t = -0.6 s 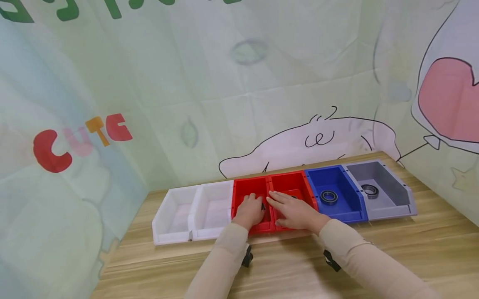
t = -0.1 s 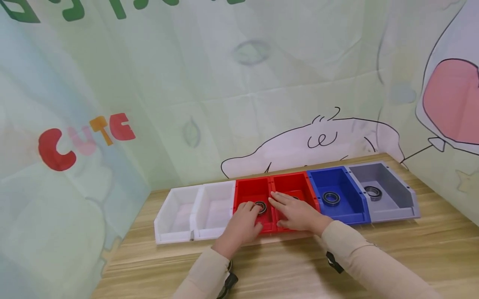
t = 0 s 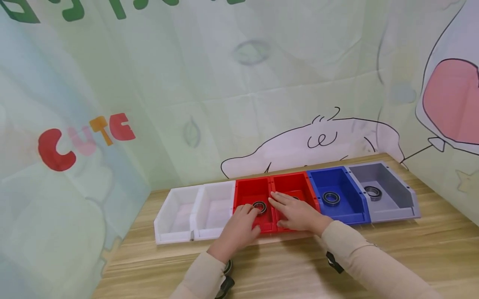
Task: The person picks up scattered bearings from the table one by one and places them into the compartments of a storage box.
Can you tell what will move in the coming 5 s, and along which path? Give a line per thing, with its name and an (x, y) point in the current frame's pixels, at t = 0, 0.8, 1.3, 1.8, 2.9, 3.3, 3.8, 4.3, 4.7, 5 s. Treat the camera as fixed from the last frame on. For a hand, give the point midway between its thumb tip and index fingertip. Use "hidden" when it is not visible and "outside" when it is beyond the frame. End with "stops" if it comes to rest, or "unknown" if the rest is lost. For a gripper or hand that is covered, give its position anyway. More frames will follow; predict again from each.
black and silver ball bearing: (227, 267) (227, 267) (228, 264) (223, 261) (216, 217) (220, 209) stops
left hand: (250, 217) (230, 257) (225, 264) (221, 261) (211, 218) (216, 208) (218, 207) (218, 204) (213, 203) (213, 226)

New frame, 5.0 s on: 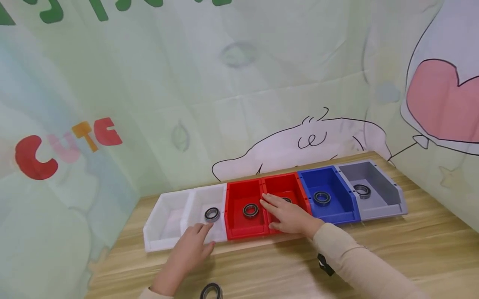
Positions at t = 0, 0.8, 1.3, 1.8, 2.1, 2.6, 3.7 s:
black and silver ball bearing: (211, 293) (215, 294) (212, 292) (186, 273) (175, 256) (167, 230) hidden
left hand: (204, 230) (219, 294) (212, 294) (186, 273) (174, 254) (165, 228) unknown

